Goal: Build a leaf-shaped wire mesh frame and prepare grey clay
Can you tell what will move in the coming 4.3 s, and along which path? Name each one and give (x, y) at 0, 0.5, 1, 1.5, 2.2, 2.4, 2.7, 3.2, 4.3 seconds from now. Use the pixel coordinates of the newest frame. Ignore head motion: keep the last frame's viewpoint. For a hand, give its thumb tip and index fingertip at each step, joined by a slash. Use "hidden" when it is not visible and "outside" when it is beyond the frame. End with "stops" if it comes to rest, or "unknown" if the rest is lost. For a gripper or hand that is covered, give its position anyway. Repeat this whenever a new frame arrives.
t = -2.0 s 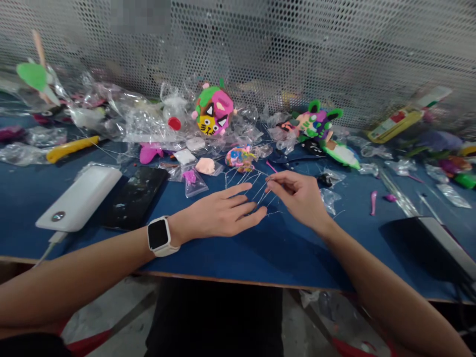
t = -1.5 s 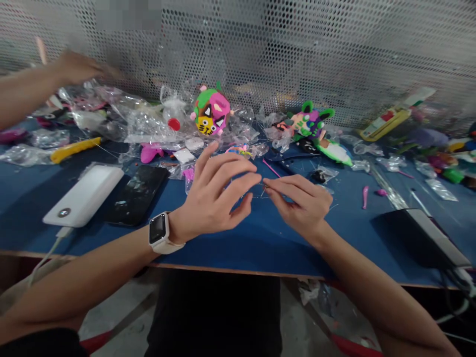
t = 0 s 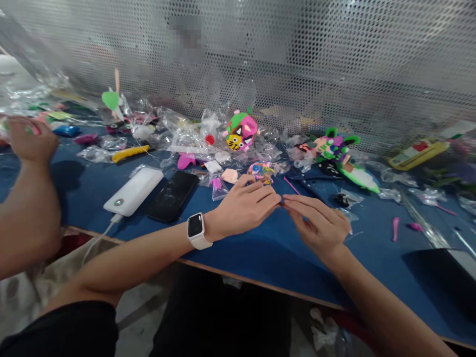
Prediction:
leaf-shaped wire mesh frame: hidden hidden hidden hidden (272, 198) (283, 221) (291, 242) stops
multicolored clay lump: (261, 172) (261, 172) (261, 172) (261, 172) (261, 172) (260, 172) (258, 173) (264, 171) (263, 181)
left hand: (279, 202)/(273, 203) (275, 203)/(272, 204) (273, 201)/(272, 203) (270, 200)/(269, 201) (272, 205)/(270, 207) (276, 223)/(276, 225) (281, 240)/(280, 242) stops
right hand: (288, 205)/(281, 204) (286, 204)/(277, 200) (282, 201)/(278, 204) (286, 202)/(282, 196) (276, 189)/(273, 180) (260, 176)/(266, 160) (252, 180)/(259, 160) (258, 170)/(269, 172) (256, 178)/(263, 179)

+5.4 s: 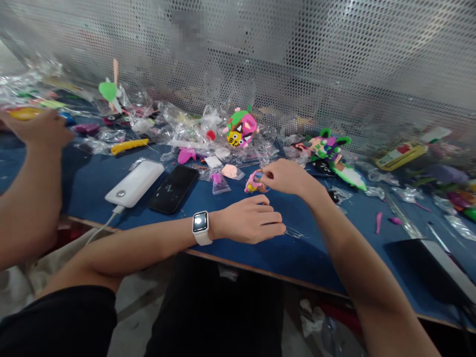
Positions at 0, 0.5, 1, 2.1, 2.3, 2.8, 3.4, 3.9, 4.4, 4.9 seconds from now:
leaf-shaped wire mesh frame: (289, 231) (290, 231) (290, 234) (292, 241) (291, 241) (288, 226) (258, 186) (266, 192) stops
multicolored clay lump: (257, 182) (254, 186) (259, 192) stops
left hand: (278, 227)/(279, 230) (279, 229)/(279, 230) (280, 230)/(279, 234) (278, 235)/(280, 239) (278, 236)/(280, 240) (278, 226)/(278, 229) (251, 170)/(251, 168) (258, 177)/(262, 170) (264, 176)/(260, 183) (256, 175)/(258, 171)
right hand: (262, 177)/(274, 184) (259, 184)/(268, 189) (281, 180)/(289, 174) unknown

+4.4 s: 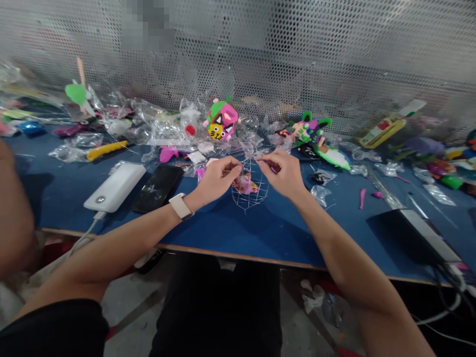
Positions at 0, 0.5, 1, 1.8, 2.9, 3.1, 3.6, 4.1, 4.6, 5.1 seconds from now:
leaf-shaped wire mesh frame: (249, 183) (247, 184) (246, 185) (244, 185) (262, 167) (267, 163) (261, 175) (259, 180) stops
multicolored clay lump: (245, 184) (245, 184) (245, 184) (245, 184) (246, 181) (247, 176) (231, 159) (223, 163) (231, 149) (223, 151)
straight thin wire strand: hidden hidden hidden hidden (292, 128) (299, 127) (287, 133) (283, 133) (280, 135) (279, 134)
left hand: (244, 167)/(242, 173) (238, 166)/(240, 162) (236, 166)/(237, 170) (237, 166)/(235, 173) (241, 190)/(249, 175) (245, 184)/(247, 171) (232, 150)/(231, 150) (218, 141)/(226, 157) (238, 158)/(231, 146) (230, 146)/(226, 144)
right hand: (260, 162)/(257, 163) (265, 163)/(263, 157) (255, 167)/(251, 168) (263, 169)/(259, 173) (280, 156)/(277, 153) (285, 154)/(281, 151) (277, 162)/(273, 158) (275, 164)/(270, 160) (272, 166)/(267, 163) (271, 168)/(266, 164)

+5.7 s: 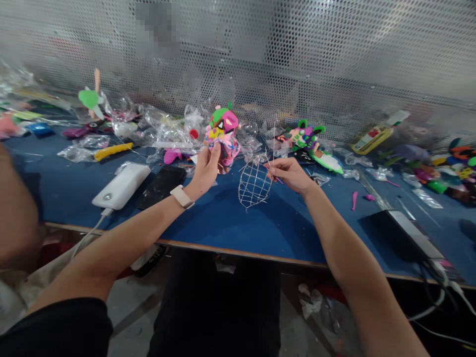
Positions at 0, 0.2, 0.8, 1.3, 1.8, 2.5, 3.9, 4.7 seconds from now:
multicolored clay lump: (225, 151) (225, 146) (227, 149) (226, 148) (226, 146) (229, 149) (249, 177) hidden
straight thin wire strand: (274, 140) (274, 141) (271, 144) (272, 145) (271, 144) (272, 144) (268, 151) (280, 137)
left hand: (223, 144)/(224, 157) (239, 160)/(228, 148) (233, 150)/(226, 159) (226, 146)/(221, 162) (229, 148)/(226, 164) (228, 151)/(234, 168) (250, 165)/(246, 162) (253, 167)/(261, 164)

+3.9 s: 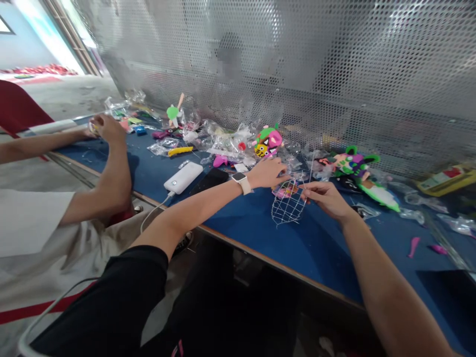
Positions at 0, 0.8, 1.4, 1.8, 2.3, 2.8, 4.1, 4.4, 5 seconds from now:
leaf-shaped wire mesh frame: (289, 202) (298, 199) (303, 197) (300, 197) (299, 196) (297, 198) (293, 183) stops
multicolored clay lump: (286, 188) hidden hidden (266, 164) (288, 170) hidden (282, 173) stops
straight thin wire strand: (311, 168) (327, 156) (334, 158) (328, 160) (327, 159) (325, 159) (313, 155) stops
left hand: (288, 178)/(285, 175) (292, 180)/(300, 179) unknown
right hand: (303, 192)/(299, 189) (311, 189)/(308, 185) (318, 185)/(314, 181) (316, 185)/(311, 181) (314, 186)/(310, 182) (311, 186)/(307, 183) (310, 175)/(307, 170) (311, 175)/(308, 171) (313, 173)/(311, 171)

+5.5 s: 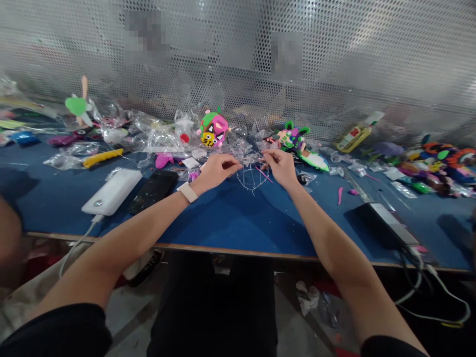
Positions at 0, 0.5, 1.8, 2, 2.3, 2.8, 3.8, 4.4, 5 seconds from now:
leaf-shaped wire mesh frame: (253, 171) (248, 204) stops
straight thin wire strand: (259, 142) (256, 195) (252, 196) (252, 197) (252, 202) (256, 198) (253, 189) (255, 189) (265, 171)
left hand: (242, 166)/(238, 171) (238, 200)/(234, 204) (234, 201)/(229, 203) (234, 201)/(228, 205) (234, 200)/(230, 206) (235, 195)/(235, 195) (234, 194)/(237, 195) (236, 193)/(238, 196) (234, 183)/(234, 185)
right hand: (262, 154)/(260, 155) (264, 195)/(265, 195) (263, 203)/(262, 206) (263, 203)/(260, 205) (263, 203)/(260, 207) (265, 198)/(267, 200) (263, 196)/(260, 197) (264, 196)/(261, 198) (274, 184)/(270, 188)

